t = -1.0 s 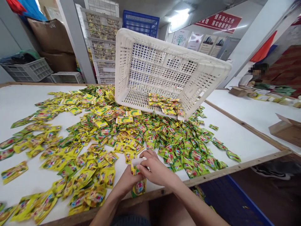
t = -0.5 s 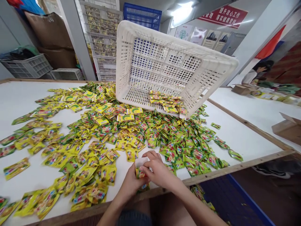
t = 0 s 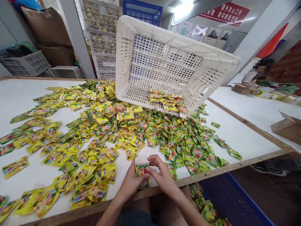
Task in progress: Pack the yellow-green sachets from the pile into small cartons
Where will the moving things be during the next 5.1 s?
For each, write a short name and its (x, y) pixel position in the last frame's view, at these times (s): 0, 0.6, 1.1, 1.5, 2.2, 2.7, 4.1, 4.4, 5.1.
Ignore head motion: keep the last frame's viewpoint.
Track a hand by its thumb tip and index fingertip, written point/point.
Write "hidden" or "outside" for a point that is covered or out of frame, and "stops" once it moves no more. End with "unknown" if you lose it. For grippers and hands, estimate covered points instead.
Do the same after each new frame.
small yellow-green carton: (142, 172) (144, 176) (144, 178) (145, 177) hidden hidden hidden hidden hidden
small yellow-green carton: hidden hidden hidden hidden hidden (117, 109) (127, 176) (124, 172) (132, 169)
small bunch of green sachets: hidden hidden hidden hidden hidden hidden (140, 139) (138, 140) (141, 150)
left hand: (149, 172)/(144, 159) (142, 169)/(141, 162) (144, 170)/(145, 167) (144, 167)/(145, 167) (121, 137)/(120, 131) (125, 115)/(124, 115) (136, 172)/(134, 169) (131, 165)/(132, 161) (139, 165)/(138, 158)
right hand: (148, 167)/(148, 160) (148, 164)/(145, 163) (148, 168)/(145, 167) (149, 165)/(146, 167) (208, 186)/(206, 184) (161, 168)/(158, 167) (136, 140)/(139, 138) (134, 140)/(138, 139) (138, 145)/(142, 146)

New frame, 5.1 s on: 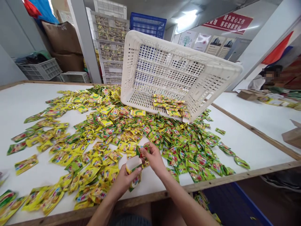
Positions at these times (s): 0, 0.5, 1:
small yellow-green carton: (135, 172) (135, 175) (139, 179)
small bunch of green sachets: (143, 153) (147, 158) (142, 157)
left hand: (141, 168)/(140, 161) (142, 171)/(142, 164) (151, 171)/(148, 171)
right hand: (141, 148)/(144, 149) (145, 160)/(146, 160) (143, 157)/(143, 158)

